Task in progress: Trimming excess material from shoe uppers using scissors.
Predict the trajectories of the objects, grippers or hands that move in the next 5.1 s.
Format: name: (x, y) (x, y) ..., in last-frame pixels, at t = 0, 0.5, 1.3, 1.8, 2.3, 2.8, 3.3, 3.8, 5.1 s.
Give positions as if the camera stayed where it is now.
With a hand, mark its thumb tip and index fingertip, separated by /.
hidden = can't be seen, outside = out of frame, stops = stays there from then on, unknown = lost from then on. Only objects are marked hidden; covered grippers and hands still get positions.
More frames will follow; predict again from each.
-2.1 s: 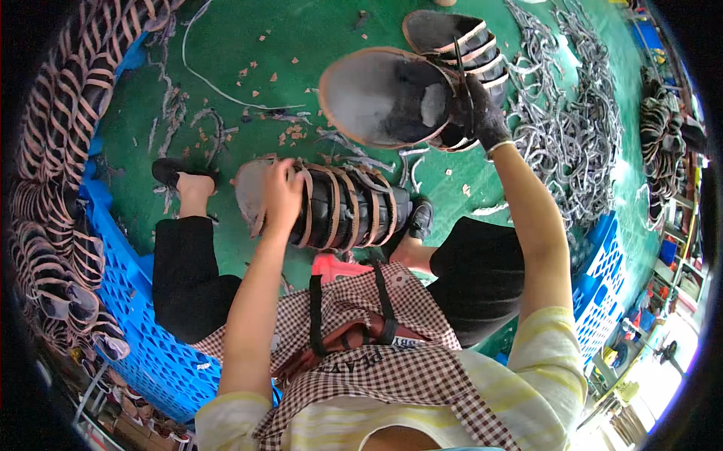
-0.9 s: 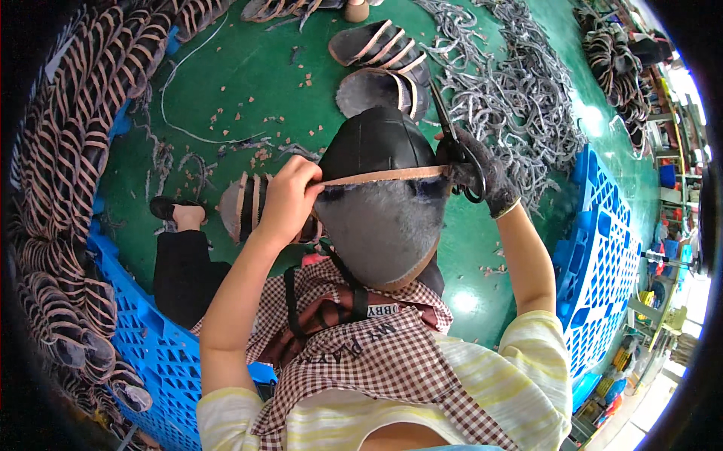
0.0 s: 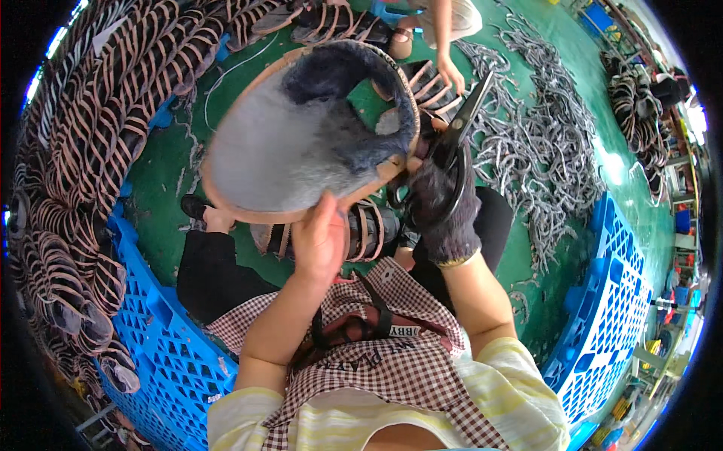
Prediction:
large black-handled scissors: (458, 133) (404, 209) (372, 199) (352, 216) (362, 208) (350, 219) (335, 222) (332, 219) (365, 156)
black fur-lined shoe upper: (311, 135) (248, 177) (247, 185) (257, 196) (264, 195) (272, 196) (275, 197) (284, 195) (304, 254)
left hand: (324, 195)/(320, 169) (283, 219)/(271, 195) (226, 225)/(223, 192) (247, 231)/(259, 218) (256, 216)/(266, 216) (292, 229)/(304, 226) (317, 239)/(326, 226) (328, 243)/(329, 241) (219, 210)/(239, 205)
right hand: (422, 155)/(438, 128) (403, 238)/(401, 202) (393, 223)/(377, 185) (366, 234)/(353, 194) (382, 228)/(367, 182) (363, 255)/(356, 198) (349, 258)/(343, 198) (344, 250)/(344, 203) (396, 156)/(375, 129)

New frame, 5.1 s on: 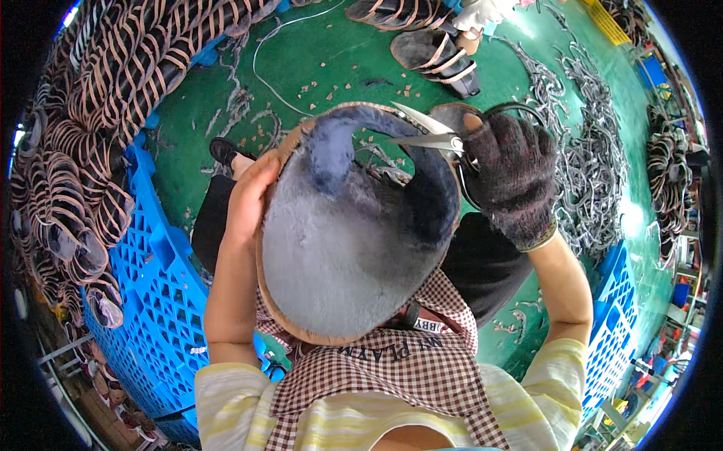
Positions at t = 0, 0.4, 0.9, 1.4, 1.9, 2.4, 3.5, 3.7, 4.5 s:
large black-handled scissors: (454, 142) (461, 143) (445, 154) (432, 163) (400, 149) (484, 127) (484, 109) (488, 124) (461, 125)
black fur-lined shoe upper: (356, 225) (346, 227) (328, 245) (330, 228) (365, 177) (383, 176) (309, 168) (305, 165) (298, 157)
black fur-lined shoe upper: (452, 117) (452, 117) (452, 117) (452, 117) (452, 117) hidden (455, 129) (455, 133) (384, 140)
left hand: (273, 156)/(295, 156) (281, 160)/(290, 173) (316, 167)/(293, 183) (338, 147)/(321, 161) (309, 132)/(334, 138) (303, 130)/(317, 147) (309, 172)/(309, 173) (312, 180)/(308, 180) (383, 216)/(385, 190)
right hand: (481, 151)/(475, 120) (484, 144)/(477, 120) (476, 129)/(452, 106) (468, 158)/(449, 146) (422, 167)/(423, 134) (460, 127)/(456, 117) (480, 119)/(491, 120) (488, 134)/(496, 133) (479, 137)/(470, 102)

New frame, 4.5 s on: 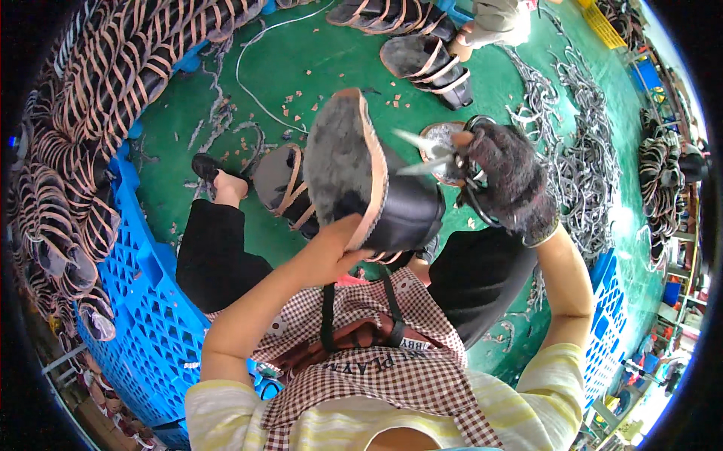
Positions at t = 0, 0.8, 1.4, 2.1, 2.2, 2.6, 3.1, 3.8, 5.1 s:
large black-handled scissors: (452, 161) (487, 210) (490, 269) (518, 220) (519, 220) (544, 223) (540, 194) (447, 232) (430, 256)
black fur-lined shoe upper: (367, 180) (387, 202) (462, 225) (453, 247) (453, 245) (452, 240) (419, 177) (312, 208) (332, 211)
left hand: (367, 252)/(369, 224) (381, 211)/(384, 197) (460, 183)/(469, 188) (447, 217)/(447, 211) (441, 217)/(441, 210) (402, 169)/(405, 174) (411, 242)/(421, 217) (329, 254)/(330, 243) (332, 255)/(341, 247)
right hand: (470, 173)/(463, 138) (485, 238)/(495, 198) (497, 280)/(500, 260) (499, 244)/(509, 209) (497, 243)/(508, 211) (506, 241)/(525, 204) (504, 202)/(518, 173) (445, 265)/(471, 229) (435, 276)/(441, 232)

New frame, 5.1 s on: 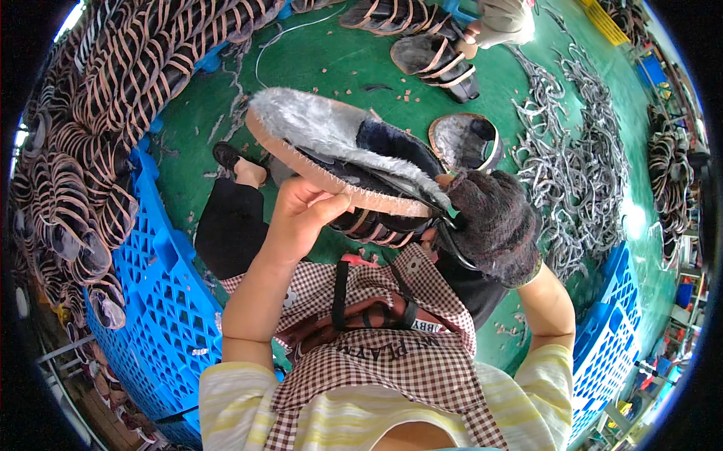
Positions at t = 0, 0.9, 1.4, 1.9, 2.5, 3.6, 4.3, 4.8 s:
large black-handled scissors: (435, 205) (405, 214) (400, 206) (450, 192) (434, 204) (385, 205) (388, 186) (433, 121)
black fur-lined shoe upper: (345, 152) (350, 177) (343, 157) (373, 183) (333, 174) (329, 174) (353, 195) (362, 185)
left hand: (344, 198)/(352, 192) (308, 141)/(325, 135) (323, 176)/(342, 163) (320, 207)/(330, 197) (265, 168)/(280, 144) (316, 202)/(329, 190) (338, 225)/(343, 226) (290, 208)/(304, 198)
right hand: (442, 227)/(443, 180) (401, 244)/(417, 204) (396, 240)/(405, 192) (424, 196)/(421, 174) (420, 226)/(435, 195) (388, 247)/(397, 196) (414, 201)/(398, 157) (421, 162)/(429, 123)

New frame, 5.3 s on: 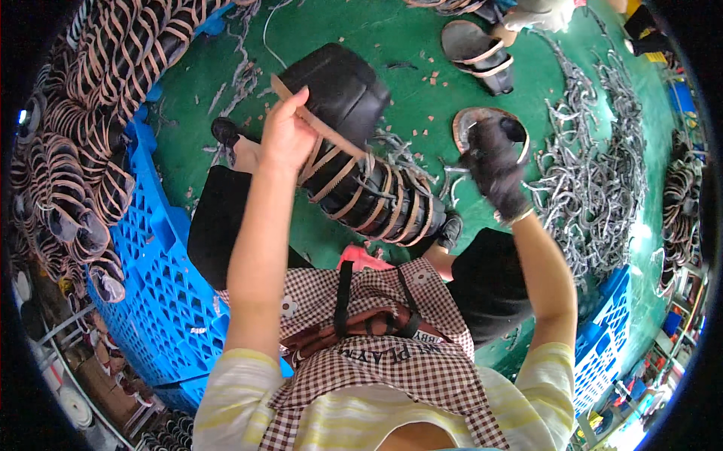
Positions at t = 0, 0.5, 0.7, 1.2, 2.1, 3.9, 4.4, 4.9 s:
large black-handled scissors: (474, 141) (533, 142) (529, 143) (497, 111) (507, 215) (567, 222) (594, 218) (575, 215)
black fur-lined shoe upper: (332, 101) (303, 137) (300, 131) (302, 125) stops
black fur-lined shoe upper: (491, 133) (489, 145) (485, 146) (424, 111) (402, 197) (470, 222) (456, 213) (412, 145)
left hand: (303, 88)/(313, 77) (332, 150)/(308, 142) (320, 153)/(305, 135) (463, 163)/(459, 133) (387, 289)/(400, 268) (478, 163)/(478, 166) (413, 125)/(436, 118) (401, 220)/(405, 178)
right hand: (467, 149)/(477, 121) (523, 149)/(531, 148) (522, 152)/(522, 153) (483, 120)/(496, 114) (509, 239)/(522, 214) (551, 236)/(559, 209) (567, 229)/(570, 191) (520, 237)/(557, 200)

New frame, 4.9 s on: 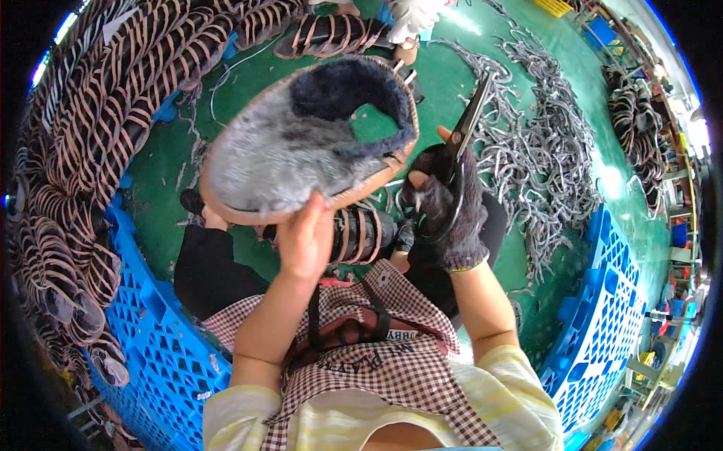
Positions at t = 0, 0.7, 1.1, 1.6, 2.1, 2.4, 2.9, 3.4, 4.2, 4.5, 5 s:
large black-handled scissors: (459, 141) (399, 191) (387, 197) (374, 216) (374, 214) (368, 219) (346, 217) (361, 294) (348, 229) (349, 235) (370, 293)
black fur-lined shoe upper: (311, 144) (259, 170) (253, 175) (245, 182) (268, 197) (274, 199) (276, 194) (322, 230) (285, 201) (283, 202) (329, 265)
left hand: (314, 195)/(311, 167) (272, 215)/(257, 185) (278, 245)/(255, 207) (295, 254)/(294, 235) (252, 227)/(250, 190) (251, 226)/(267, 208) (289, 223)/(302, 220) (270, 197)/(284, 204) (273, 227)/(281, 228) (288, 242)/(295, 246) (298, 254)/(305, 258)
right hand: (417, 178)/(439, 140) (409, 220)/(417, 182) (405, 225)/(396, 180) (390, 240)/(394, 202) (398, 229)/(375, 186) (381, 238)/(373, 201) (347, 240)/(344, 196) (367, 276)/(375, 266) (365, 256)/(354, 211) (362, 260)/(358, 223) (382, 303)/(380, 283)

